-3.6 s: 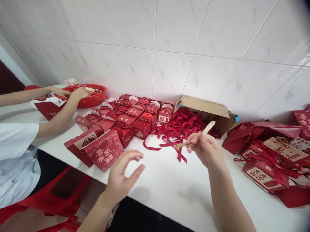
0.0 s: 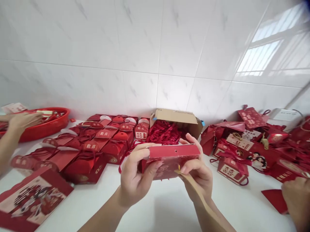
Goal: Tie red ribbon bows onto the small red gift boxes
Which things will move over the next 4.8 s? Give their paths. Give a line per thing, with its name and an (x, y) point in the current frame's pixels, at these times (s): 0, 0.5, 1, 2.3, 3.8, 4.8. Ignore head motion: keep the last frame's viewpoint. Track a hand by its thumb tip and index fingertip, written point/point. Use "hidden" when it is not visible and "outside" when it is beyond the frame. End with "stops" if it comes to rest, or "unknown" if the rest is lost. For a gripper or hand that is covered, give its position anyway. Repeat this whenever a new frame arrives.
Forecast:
gold handle strap: (201, 197) (192, 181) (189, 176) (168, 158) (171, 148) (177, 153)
red floral gift box with lettering: (170, 161) (170, 156) (168, 158) (172, 187) (170, 162) (160, 162)
left hand: (155, 163)/(152, 154) (158, 155)/(152, 135) (162, 152)/(164, 149) (160, 150)/(166, 150) (165, 153)/(165, 143) (166, 155)/(167, 153)
right hand: (178, 171)/(180, 176) (176, 161)/(177, 162) (175, 157)/(175, 158) (167, 170)/(169, 160) (168, 159)/(175, 152) (173, 163)/(176, 159)

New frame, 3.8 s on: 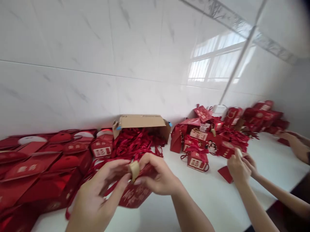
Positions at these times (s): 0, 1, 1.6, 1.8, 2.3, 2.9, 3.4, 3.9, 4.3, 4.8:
gold handle strap: (135, 170) (143, 176) (144, 180) (143, 184) (146, 190) (156, 205) (150, 221) (155, 212) (152, 202) (144, 176)
red floral gift box with lettering: (136, 189) (125, 196) (127, 187) (127, 183) (130, 173) (135, 175) (133, 183) (130, 185) (133, 182) (126, 208)
left hand: (128, 180)/(126, 166) (128, 183)/(129, 181) (128, 184)/(131, 179) (127, 184)/(131, 179) (130, 197)/(135, 183) (138, 197)/(141, 186) (140, 218)/(140, 202) (138, 208)/(140, 198) (134, 199)/(138, 198) (124, 184)/(130, 185)
right hand: (132, 186)/(141, 173) (139, 189)/(142, 183) (141, 181)/(142, 181) (141, 182)/(141, 184) (138, 188)/(144, 185) (147, 196)/(150, 196) (144, 201)/(146, 209) (145, 203)/(149, 202) (140, 199)/(146, 198) (128, 191)/(140, 179)

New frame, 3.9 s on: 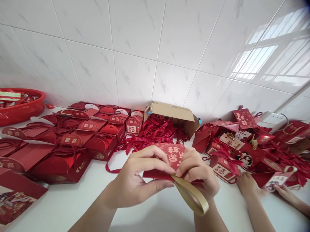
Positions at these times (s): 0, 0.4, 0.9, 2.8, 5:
gold handle strap: (191, 195) (189, 185) (179, 159) hidden hidden
red floral gift box with lettering: (167, 161) (171, 160) (161, 179) hidden hidden
red gift box with cartoon couple: (15, 200) (15, 200) hidden hidden (71, 215)
left hand: (172, 184)/(177, 177) (169, 174)/(175, 176) (159, 158)/(166, 161) (153, 143)/(154, 138) (79, 178)/(74, 174)
right hand: (181, 183)/(184, 183) (176, 177)/(183, 179) (165, 166)/(174, 159) (187, 145)/(188, 150) outside/(215, 231)

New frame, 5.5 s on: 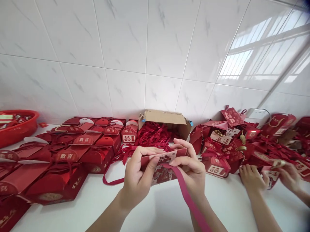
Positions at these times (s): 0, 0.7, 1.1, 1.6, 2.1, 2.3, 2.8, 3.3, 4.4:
red gift box with cartoon couple: (164, 166) (164, 166) (162, 190) (152, 173) (153, 175) (154, 175) (154, 170) (162, 168) (154, 163)
dark red handle strap: (189, 198) (204, 190) (156, 153) (161, 162) (162, 163) (163, 167) (173, 185) (184, 192) (167, 163)
left hand: (155, 158)/(157, 157) (156, 166)/(161, 161) (143, 159)/(155, 150) (154, 159)/(157, 158) (156, 162)/(160, 160) (158, 164)/(162, 163) (161, 187)/(165, 170) (165, 187)/(170, 176) (156, 159)/(157, 157)
right hand: (170, 164)/(170, 167) (167, 160)/(176, 155) (153, 174)/(158, 166) (157, 176)/(165, 167) (156, 173)/(164, 166) (158, 169)/(165, 165) (167, 179)/(172, 179) (173, 180)/(180, 182) (164, 158)/(166, 162)

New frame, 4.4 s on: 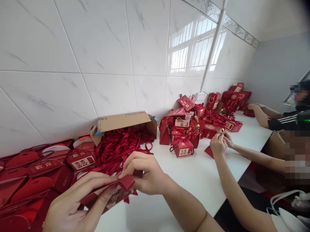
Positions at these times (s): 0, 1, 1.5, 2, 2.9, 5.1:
red satin ribbon: hidden hidden hidden hidden (142, 149) outside

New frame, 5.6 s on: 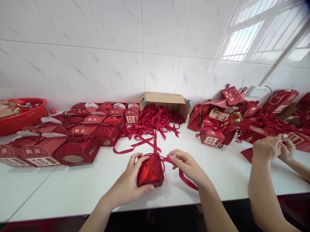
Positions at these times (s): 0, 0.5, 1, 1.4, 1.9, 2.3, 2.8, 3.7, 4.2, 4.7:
red satin ribbon: (186, 180) (190, 187) (178, 198) (175, 195) (170, 196) (161, 171) (176, 175) (132, 168) (151, 164) (151, 165)
small red gift box with cord handles: (151, 171) (151, 175) (151, 181) (153, 178) (151, 182) (149, 180) (150, 183) (152, 179) stops
left hand: (150, 180)/(149, 158) (146, 163)/(147, 152) (151, 196)/(153, 168) (151, 174)/(153, 164) (148, 167)/(151, 168) (144, 177)/(141, 165) (136, 177)/(136, 168) (94, 175)/(92, 176) (137, 179)/(139, 167) (124, 163)/(126, 164)
right hand: (170, 157)/(172, 166) (172, 216)/(180, 224) (167, 166)/(170, 176) (158, 166)/(165, 174) (155, 163)/(152, 160) (170, 157)/(165, 163) (141, 169)/(143, 178) (173, 172)/(172, 179) (172, 169)/(169, 178) (179, 159)/(176, 158)

